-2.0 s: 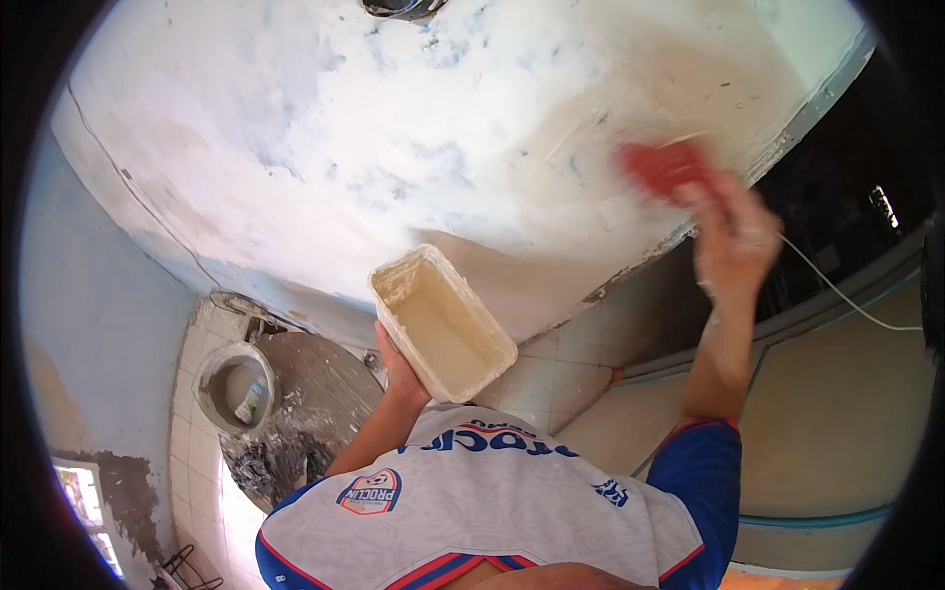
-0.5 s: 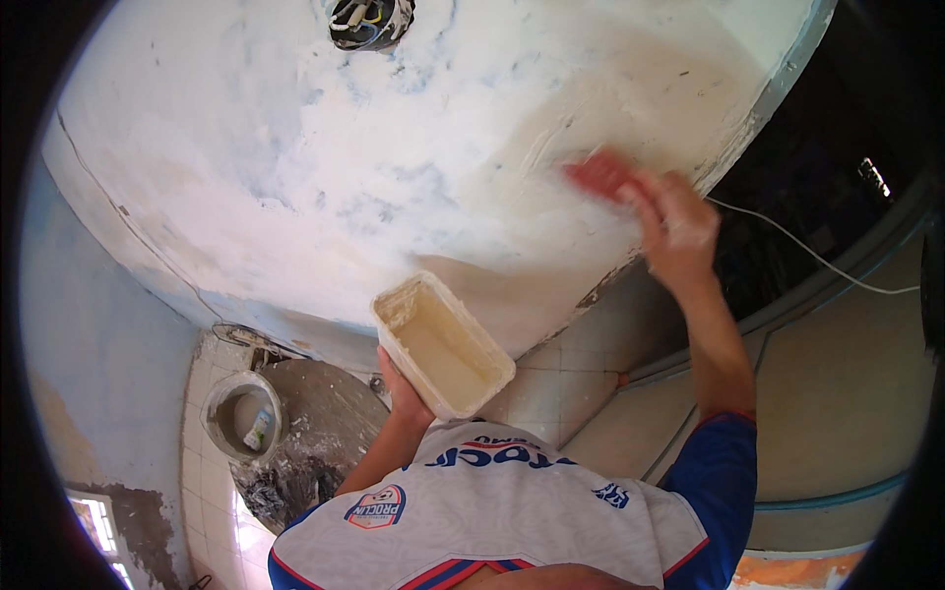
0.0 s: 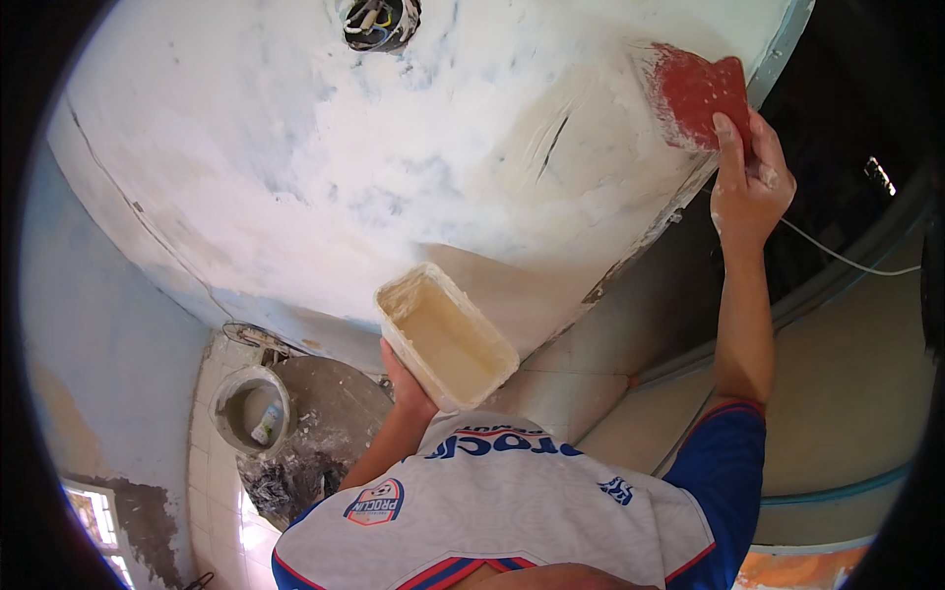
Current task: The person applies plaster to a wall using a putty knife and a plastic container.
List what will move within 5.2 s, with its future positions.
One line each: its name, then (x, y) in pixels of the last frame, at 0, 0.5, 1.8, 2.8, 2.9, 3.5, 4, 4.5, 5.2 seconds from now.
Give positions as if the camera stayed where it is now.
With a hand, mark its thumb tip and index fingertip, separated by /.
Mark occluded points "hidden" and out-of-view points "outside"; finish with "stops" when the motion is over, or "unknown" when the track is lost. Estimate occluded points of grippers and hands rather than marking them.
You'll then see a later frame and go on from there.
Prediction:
red putty knife: (694, 97) (588, 162) (629, 94) (657, 41) (654, 41) (570, 121) (635, 56) (707, 25) (654, 60)
right hand: (712, 120)/(721, 108) (628, 153)/(635, 133) (651, 111)/(654, 96) (681, 55)/(688, 45) (677, 64)/(679, 53) (598, 129)/(611, 113) (665, 71)/(671, 63) (730, 36)/(732, 30) (689, 71)/(695, 66)

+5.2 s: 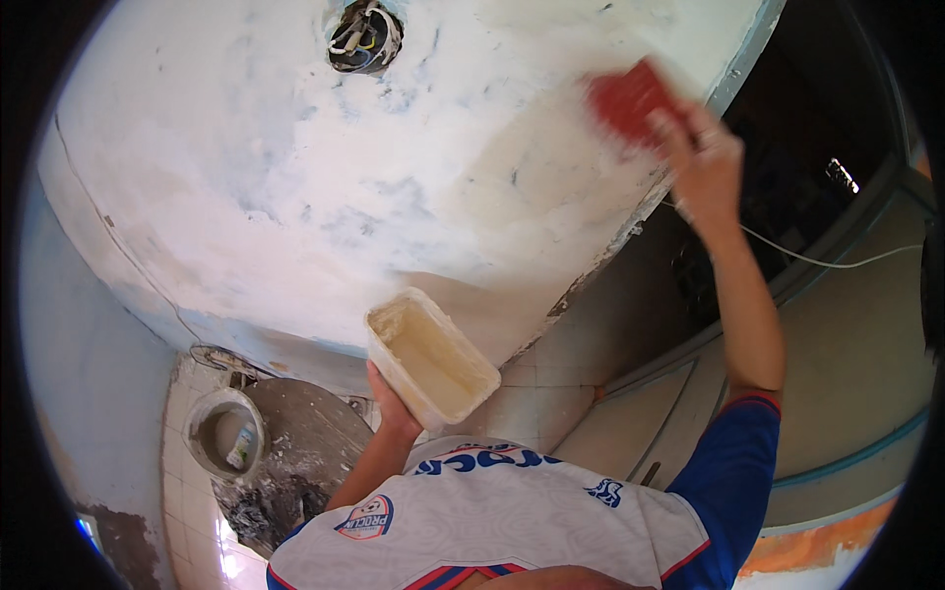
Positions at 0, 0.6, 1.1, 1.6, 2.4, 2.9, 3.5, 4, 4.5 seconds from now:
red putty knife: (629, 105) (656, 79) (668, 70) (694, 128) (676, 116) (663, 118) (634, 199) (534, 339) (496, 346)
white rectangular plastic plaster container: (431, 358) (424, 358) (430, 359) (426, 357) (434, 358) (441, 372) (431, 363) (441, 346) (473, 352)
left hand: (371, 361)/(408, 336) (366, 362)/(400, 337) (369, 361)/(406, 333) (370, 361)/(402, 334) (377, 363)/(409, 335) (386, 382)/(417, 350) (375, 372)/(404, 335) (372, 338)/(421, 303) (400, 318)/(447, 294)
right hand: (660, 116)/(665, 109) (675, 100)/(678, 93) (709, 81)/(712, 73) (722, 135)/(718, 123) (701, 126)/(700, 115) (691, 126)/(689, 115) (655, 215)/(662, 197) (580, 346)/(575, 349) (536, 370)/(523, 358)

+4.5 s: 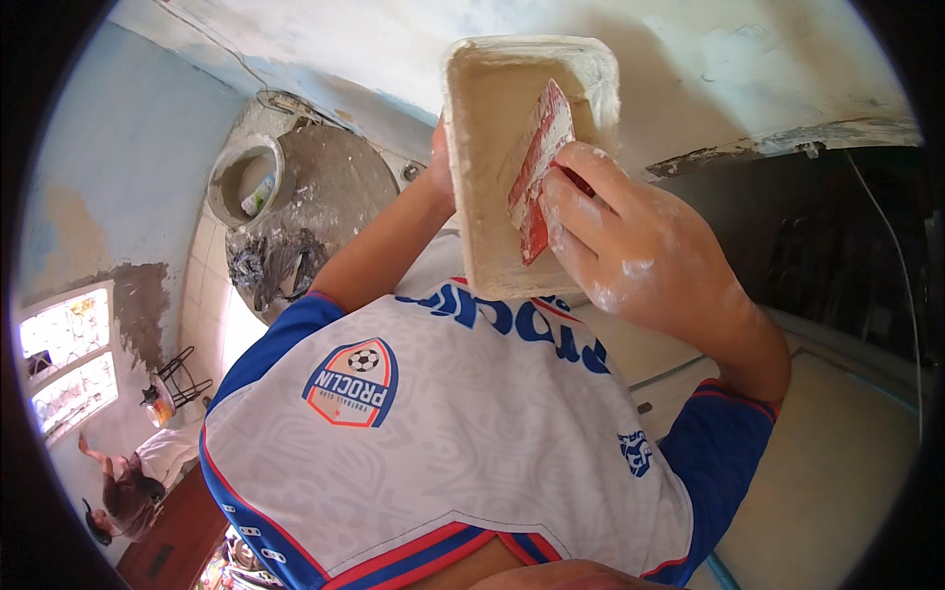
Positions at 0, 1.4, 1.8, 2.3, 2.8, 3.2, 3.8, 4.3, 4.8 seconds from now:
red putty knife: (540, 170) (548, 176) (534, 190) (554, 180) (605, 170) (800, 157) hidden hidden hidden
white rectangular plastic plaster container: (524, 162) (540, 161) (539, 167) (530, 172) (535, 180) (541, 183) (538, 180) hidden hidden
left hand: (449, 84)/(524, 78) (474, 86)/(545, 89) (470, 91)/(544, 92) (450, 104)/(527, 102) (462, 103)/(528, 117) (486, 115)/(550, 136) (481, 117)/(548, 135) unknown
right hand: (578, 236)/(568, 208) (578, 223)/(562, 198) (575, 233)/(554, 202) (607, 225)/(600, 197) (643, 215)/(652, 198) (845, 230)/(862, 209) unknown

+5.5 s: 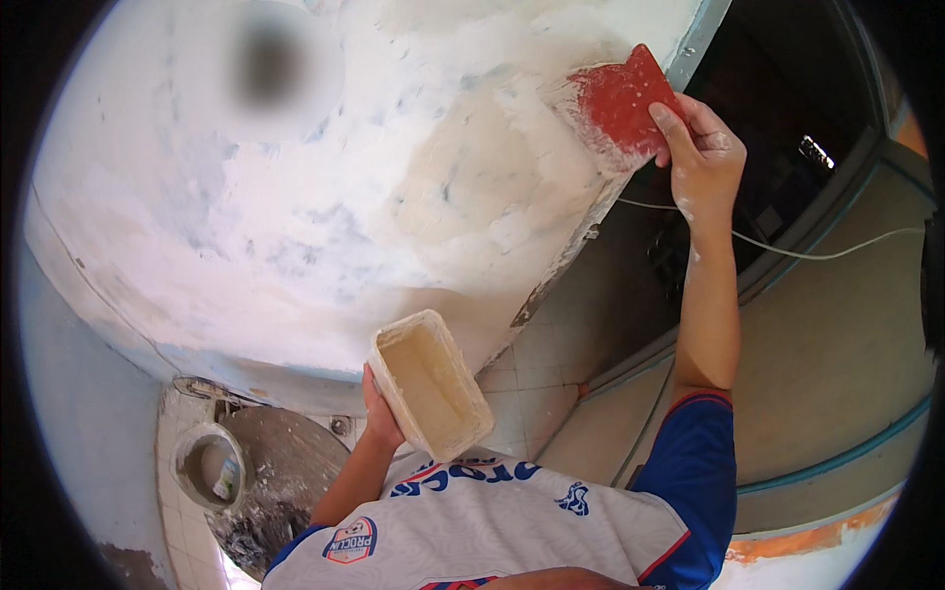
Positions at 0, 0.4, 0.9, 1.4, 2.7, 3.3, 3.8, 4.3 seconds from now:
red putty knife: (620, 106) (680, 80) (633, 105) (677, 84) (650, 109) (648, 109) (642, 122) (688, 98)
right hand: (656, 109)/(657, 97) (709, 91)/(713, 82) (665, 114)/(670, 101) (707, 96)/(711, 86) (681, 112)/(681, 102) (671, 115)/(670, 106) (673, 124)/(671, 109) (725, 110)/(725, 99)

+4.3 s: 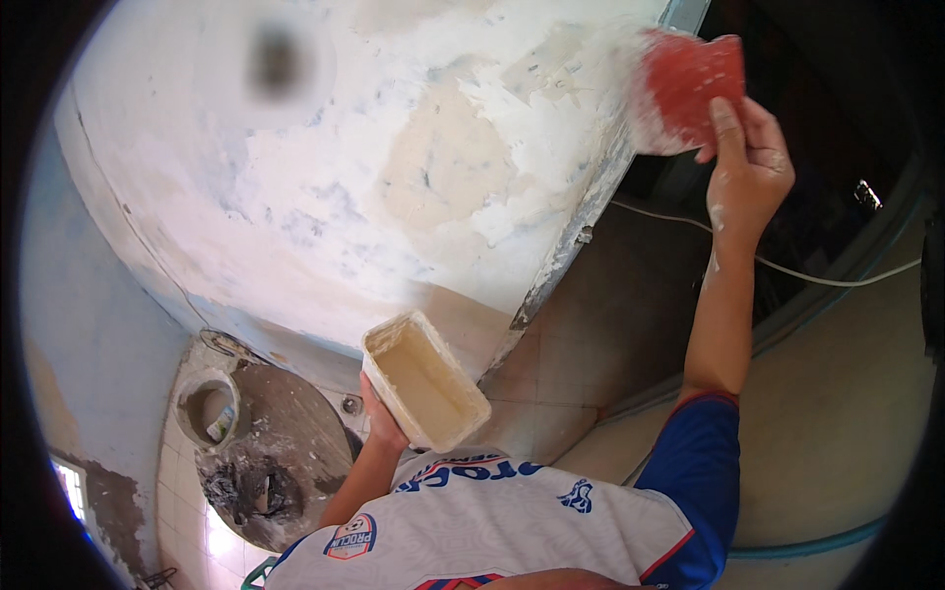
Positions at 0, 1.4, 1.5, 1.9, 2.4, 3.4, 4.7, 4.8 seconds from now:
red putty knife: (684, 90) (647, 98) (680, 74) (668, 92) (652, 120) (565, 218) (330, 423) (332, 421)
white rectangular plastic plaster container: hidden (407, 382) (409, 384) (396, 391) (391, 396) (381, 389) (364, 405) (365, 406)
right hand: (725, 102)/(728, 91) (685, 103)/(691, 86) (703, 88)/(709, 78) (695, 108)/(705, 99) (681, 135)/(696, 129) (600, 217)/(604, 200) (345, 432)/(343, 419) (349, 431)/(347, 420)

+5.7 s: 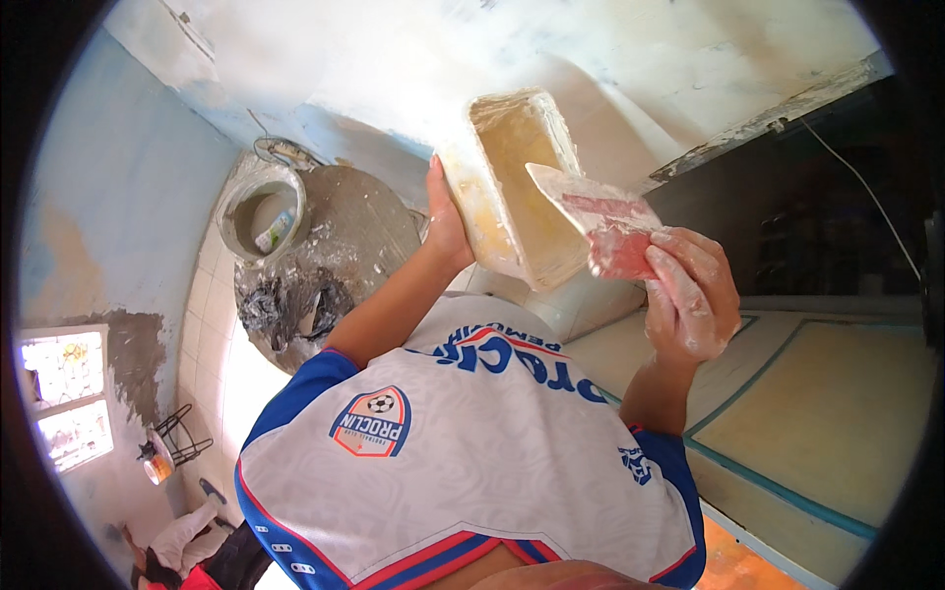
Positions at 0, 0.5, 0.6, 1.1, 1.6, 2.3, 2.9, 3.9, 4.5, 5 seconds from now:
red putty knife: (602, 221) (729, 192) (763, 146) (849, 72) (859, 63) hidden hidden (672, 151) (678, 169) (854, 58)
white rectangular plastic plaster container: (514, 189) (587, 169) (600, 165) hidden hidden (570, 184) (555, 184) (497, 187) (491, 201) (506, 199)
left hand: (429, 158)/(493, 145) (504, 128)/(571, 125) (520, 128)/(584, 129) unknown
right hand: (640, 256)/(654, 246) (755, 231)/(772, 227) (795, 201)/(817, 192) (877, 93)/(880, 90) unknown

